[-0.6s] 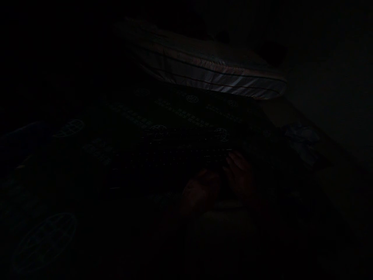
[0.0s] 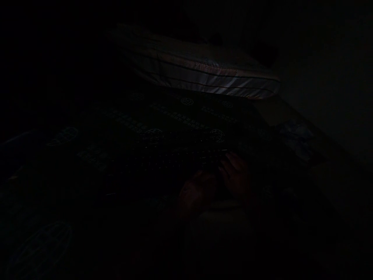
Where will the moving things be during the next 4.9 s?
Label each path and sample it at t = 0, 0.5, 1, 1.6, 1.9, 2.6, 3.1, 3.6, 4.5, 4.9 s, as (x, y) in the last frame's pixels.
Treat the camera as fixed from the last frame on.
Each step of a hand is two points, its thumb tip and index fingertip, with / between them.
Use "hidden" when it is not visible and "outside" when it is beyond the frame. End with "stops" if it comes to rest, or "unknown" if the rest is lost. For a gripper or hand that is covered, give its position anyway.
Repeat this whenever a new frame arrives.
black computer keyboard: (171, 169) (171, 169) (171, 169) (171, 169) (171, 169) (171, 169) (171, 169) (171, 169) (167, 164) (165, 164)
right hand: (221, 168)/(221, 162) (225, 165)/(223, 158) (249, 177)/(243, 172) (220, 206)/(214, 203) (220, 204)/(215, 204) (221, 206)/(214, 203) (219, 203)/(214, 202) (224, 191)/(223, 182) (237, 144)/(234, 144) (230, 129)/(230, 126)

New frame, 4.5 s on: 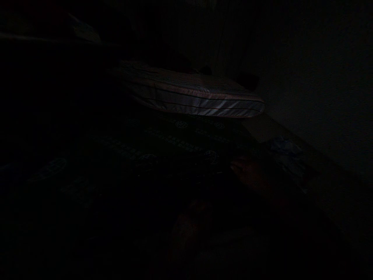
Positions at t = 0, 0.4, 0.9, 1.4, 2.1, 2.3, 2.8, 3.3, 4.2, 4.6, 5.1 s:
right hand: (233, 167)/(230, 166) (225, 150)/(226, 147) (221, 150)/(223, 147) (221, 146)/(220, 147) (220, 146)/(220, 145) (219, 145)/(219, 146) (224, 158)/(220, 158) (228, 183)/(222, 184) (226, 185)/(220, 184) (226, 186)/(221, 184) (229, 191)/(223, 184)

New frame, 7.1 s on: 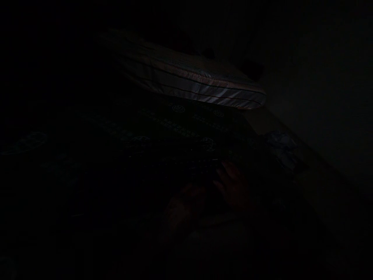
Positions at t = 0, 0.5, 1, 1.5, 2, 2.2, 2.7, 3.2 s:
left hand: (210, 211)/(211, 196) (211, 219)/(213, 203) (202, 246)/(206, 224) (181, 233)/(183, 214) (180, 233)/(182, 213) (181, 232)/(183, 213) (184, 230)/(184, 215) (158, 214)/(160, 205)
right hand: (216, 182)/(217, 171) (210, 184)/(211, 176) (197, 189)/(197, 182) (191, 184)/(193, 174) (187, 189)/(189, 177) (186, 190)/(188, 182) (198, 192)/(199, 181) (208, 199)/(208, 189)

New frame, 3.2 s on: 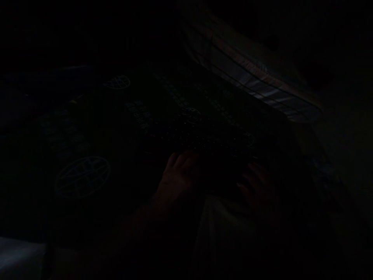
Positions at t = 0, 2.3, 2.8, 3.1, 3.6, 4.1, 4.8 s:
black computer keyboard: (201, 151) (209, 141) (209, 142) (209, 143) (210, 150) (207, 157) (204, 152)
right hand: (241, 184)/(242, 176) (277, 160)/(274, 158) (276, 162)/(273, 161) (275, 163)/(271, 162) (270, 172)/(267, 171) (255, 182)/(253, 182) (242, 182)/(236, 183)

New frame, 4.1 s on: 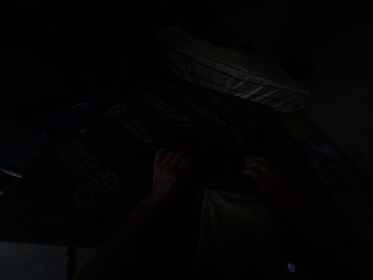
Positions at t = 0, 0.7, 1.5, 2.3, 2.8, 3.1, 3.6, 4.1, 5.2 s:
black computer keyboard: (198, 156) (198, 153) (198, 153) (196, 148) (193, 150) (191, 148) (191, 148) (191, 147) (192, 145)
left hand: (191, 162)/(191, 160) (186, 169)/(190, 164) (197, 169)/(193, 158) (230, 183)/(232, 174) (227, 183)/(229, 171) (226, 180)/(227, 170) (224, 175)/(224, 165) stops
right hand: (245, 170)/(244, 171) (238, 174)/(232, 176) (236, 176)/(228, 174) (233, 174)/(232, 165) unknown

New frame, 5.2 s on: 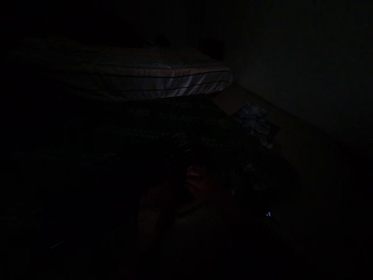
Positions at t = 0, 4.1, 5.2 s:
right hand: (184, 186)/(186, 188) (189, 129)/(188, 131) (178, 203)/(174, 202)

